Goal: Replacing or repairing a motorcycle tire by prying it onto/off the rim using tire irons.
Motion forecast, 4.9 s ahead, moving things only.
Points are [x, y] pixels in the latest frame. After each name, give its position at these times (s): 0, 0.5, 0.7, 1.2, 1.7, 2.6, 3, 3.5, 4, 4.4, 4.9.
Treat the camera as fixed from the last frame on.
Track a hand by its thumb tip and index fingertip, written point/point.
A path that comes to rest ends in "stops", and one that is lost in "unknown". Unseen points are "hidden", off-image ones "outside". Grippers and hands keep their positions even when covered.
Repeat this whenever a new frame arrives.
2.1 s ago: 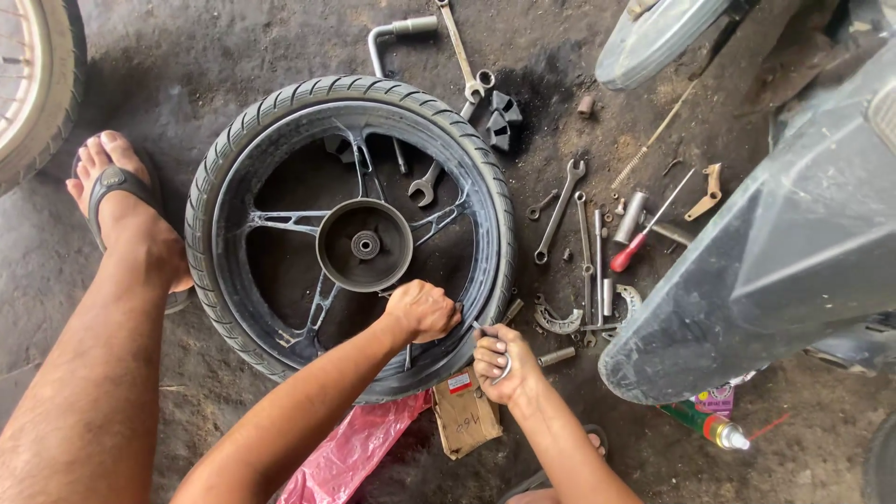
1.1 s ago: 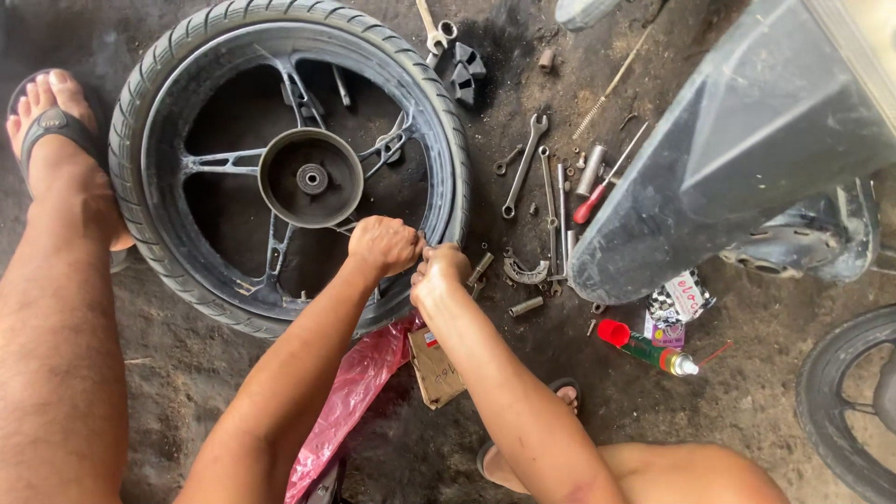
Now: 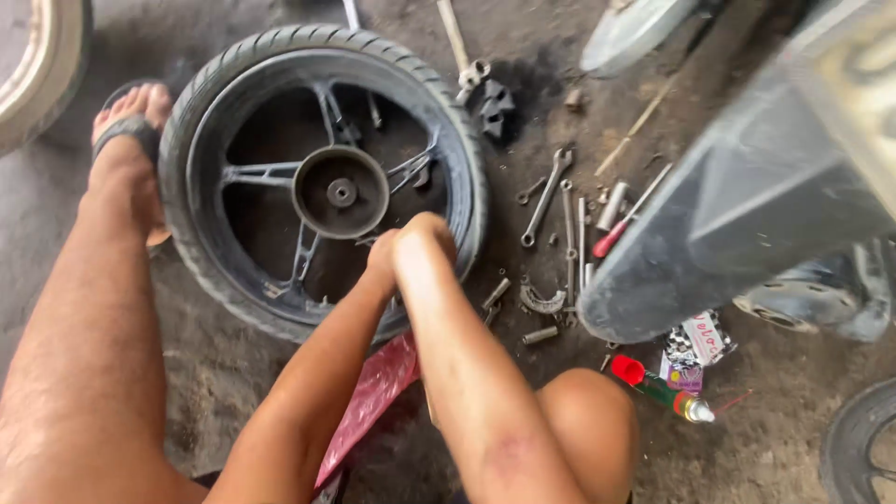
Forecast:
motorcycle wheel with tire: [336, 189] [331, 187] [348, 182] [340, 188] [339, 190] [348, 188] [350, 193] [354, 197] [355, 188] [346, 197] [418, 235]
hooked steel tire iron: [372, 231] [376, 231] [377, 230] [374, 237] [376, 240] hidden hidden hidden hidden [429, 407] [429, 407]
left hand: [412, 254]/[412, 255] [419, 260]/[409, 251] [432, 251]/[429, 227] [450, 255]/[417, 260] [451, 254]/[420, 262] [398, 293]/[400, 274] [397, 311]/[382, 294] [381, 310]/[368, 298] [428, 370]/[419, 356] [403, 360]/[389, 330] [417, 377]/[410, 329]
right hand: [508, 235]/[490, 240] [445, 190]/[424, 199] [452, 195]/[431, 206] [420, 197]/[421, 198] [420, 210]/[404, 201] [419, 225]/[419, 181] [397, 250]/[407, 201] [397, 254]/[408, 202] [399, 255]/[405, 200] [416, 242]/[409, 199] [492, 244]/[476, 204]

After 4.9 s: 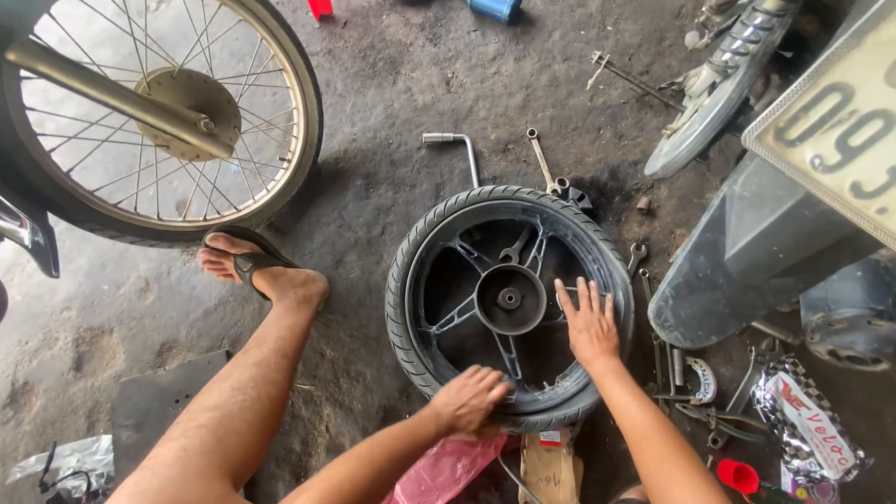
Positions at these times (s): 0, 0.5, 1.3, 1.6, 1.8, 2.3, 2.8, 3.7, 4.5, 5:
motorcycle wheel with tire: [510, 301] [511, 296] [508, 301] [510, 300] [518, 297] [509, 299] [514, 294] [508, 290] [507, 283] [508, 281]
hooked steel tire iron: hidden [577, 313] [577, 313] [577, 313] [577, 313] [577, 313] [577, 313] [506, 348] stops
hooked steel tire iron: [515, 479] [515, 479] [518, 475] [519, 474] [508, 458] [520, 468] [606, 412] [551, 417] [536, 410] [541, 408]
left hand: [503, 429]/[499, 383] [461, 380]/[444, 364] [444, 339]/[431, 336] [507, 339]/[494, 335] [536, 376]/[525, 366] [525, 445]/[529, 383] [415, 384]/[451, 348] [522, 429]/[514, 383] [520, 426]/[511, 374] [524, 424]/[516, 373]
right hand: [574, 317]/[558, 279] [514, 379]/[527, 368] [494, 413]/[495, 403] [512, 478]/[521, 475] [502, 476]/[508, 461] [526, 479]/[529, 470] [604, 412]/[603, 408] [569, 446]/[564, 416] [537, 438]/[545, 412] [547, 439]/[548, 412]

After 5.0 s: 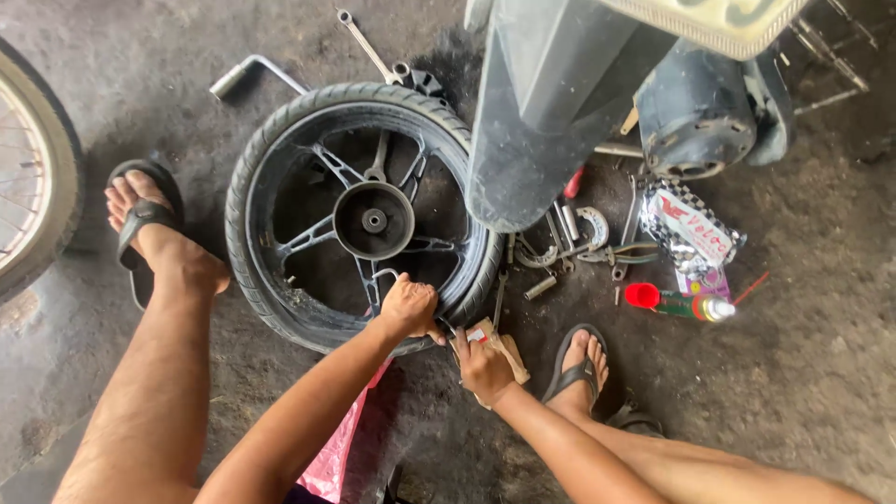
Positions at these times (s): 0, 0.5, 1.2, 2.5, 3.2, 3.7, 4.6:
hooked steel tire iron: [396, 280] [396, 281] [390, 283] [398, 307] [424, 279] [423, 283] [442, 288]
left hand: [441, 351]/[420, 306] [441, 351]/[418, 311] [431, 353]/[416, 306] [414, 295]/[414, 266] [444, 298]/[446, 273] [471, 317]/[423, 289] [455, 348]/[436, 286]
right hand: [468, 354]/[461, 329] [474, 341]/[468, 323] [457, 332]/[463, 343] [459, 323]/[462, 335] [460, 322]/[463, 332] [467, 324]/[463, 331] [462, 334]/[464, 346]

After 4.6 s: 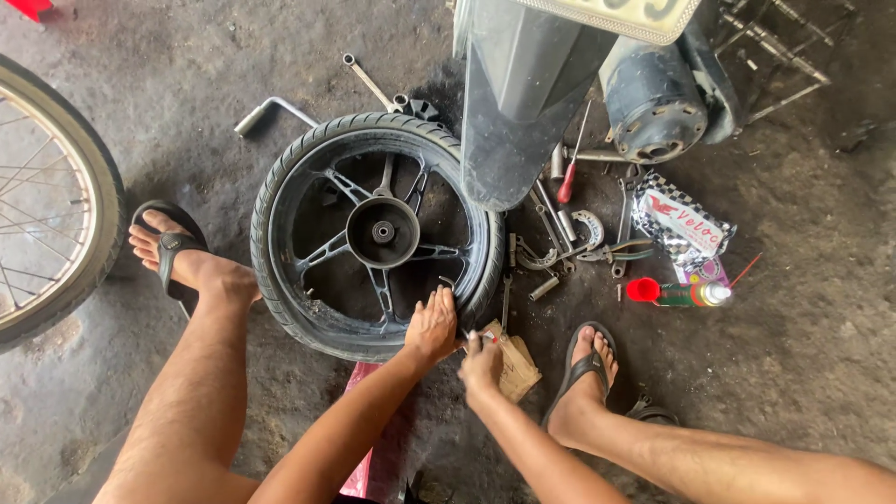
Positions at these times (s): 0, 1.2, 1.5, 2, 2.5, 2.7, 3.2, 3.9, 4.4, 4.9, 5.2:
hooked steel tire iron: [449, 287] [431, 300] [422, 304] [426, 309] [411, 308] [428, 314] [380, 296] [501, 349] [467, 318] [457, 335] [451, 335]
hooked steel tire iron: [468, 337] [579, 301] stops
hooked steel tire iron: hidden [380, 289] [381, 296] hidden hidden hidden hidden hidden hidden [384, 312] [382, 313]
left hand: [464, 344]/[444, 285] [390, 319]/[389, 287] [377, 308]/[372, 279] [373, 305]/[365, 297] [369, 305]/[366, 297] [370, 306]/[366, 298] [371, 305]/[367, 290] [370, 303]/[361, 294] [438, 338]/[432, 297] [437, 345]/[418, 318] [439, 342]/[416, 324]
right hand: [470, 331]/[473, 344] [480, 300]/[483, 261] [419, 279]/[427, 280] [433, 285]/[443, 286] [412, 281]/[419, 282] [440, 287]/[451, 286] [388, 293]/[400, 293] [528, 336]/[520, 342] [490, 326]/[479, 323] [487, 350]/[473, 333] [475, 359]/[463, 334]

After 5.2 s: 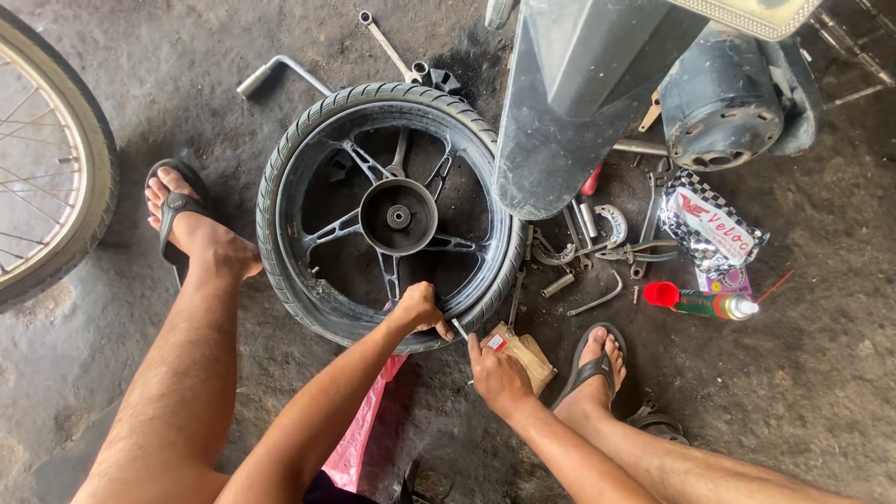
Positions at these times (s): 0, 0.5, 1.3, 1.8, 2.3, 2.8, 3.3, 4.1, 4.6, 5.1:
motorcycle wheel with tire: [398, 216] [394, 213] [396, 212] [392, 214] [382, 190] [368, 166] [359, 158] [352, 156] [360, 152] [362, 161]
hooked steel tire iron: [463, 333] [462, 327] [470, 324] [454, 337] [428, 279] [402, 219] [388, 204] [361, 194] [367, 155] [423, 231]
left hand: [450, 337]/[426, 317] [449, 333]/[428, 308] [447, 336]/[432, 297] [449, 359]/[427, 310] [438, 306]/[429, 286] [427, 260]/[411, 216] [423, 248]/[420, 228] [437, 260]/[425, 225] [433, 273]/[414, 234] [434, 280]/[406, 247]
right hand: [487, 358]/[476, 332] [480, 344]/[471, 323] [480, 339]/[471, 324] [459, 352]/[447, 331] [433, 283]/[434, 290] [401, 216]/[405, 226] [383, 204]/[391, 219] [359, 189]/[372, 205] [369, 147]/[380, 164] [406, 195]/[422, 192]

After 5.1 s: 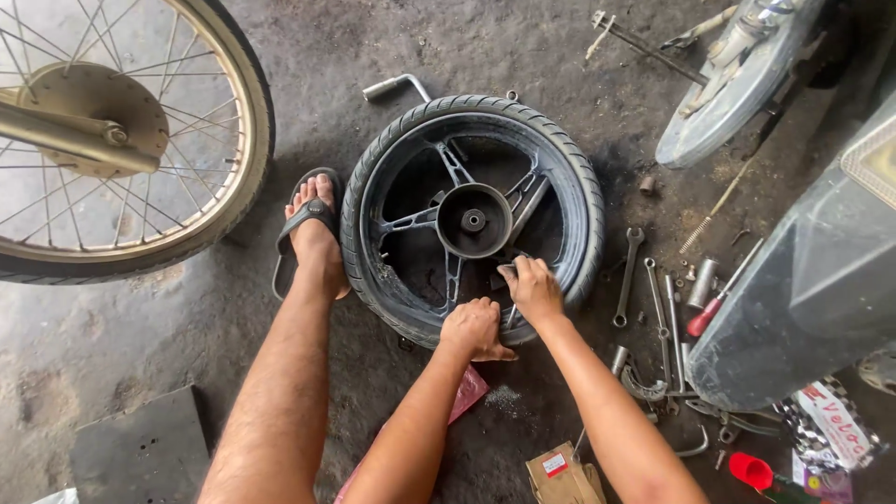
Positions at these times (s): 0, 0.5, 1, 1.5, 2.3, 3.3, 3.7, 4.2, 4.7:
motorcycle wheel with tire: [473, 220] [482, 230] [494, 244] [493, 247] [499, 246] [507, 253] [502, 245] stops
hooked steel tire iron: [512, 305] [529, 320] [515, 334] [537, 332] [511, 321] [519, 329] [510, 333] [519, 343] [525, 353]
hooked steel tire iron: hidden hidden hidden hidden [478, 309] [466, 305] [463, 298] stops
left hand: [514, 361]/[491, 316] [504, 377]/[487, 328] [491, 389]/[484, 344] [487, 394]/[481, 346] [480, 325]/[486, 301] [469, 310]/[465, 284] stops
right hand: [504, 264]/[519, 265] [537, 295]/[542, 279] [533, 306]/[531, 304] [541, 329]/[546, 323] [517, 307]/[521, 301] [559, 325]/[567, 334] [517, 352]/[530, 326] [532, 390]/[547, 340] [547, 386]/[561, 352]

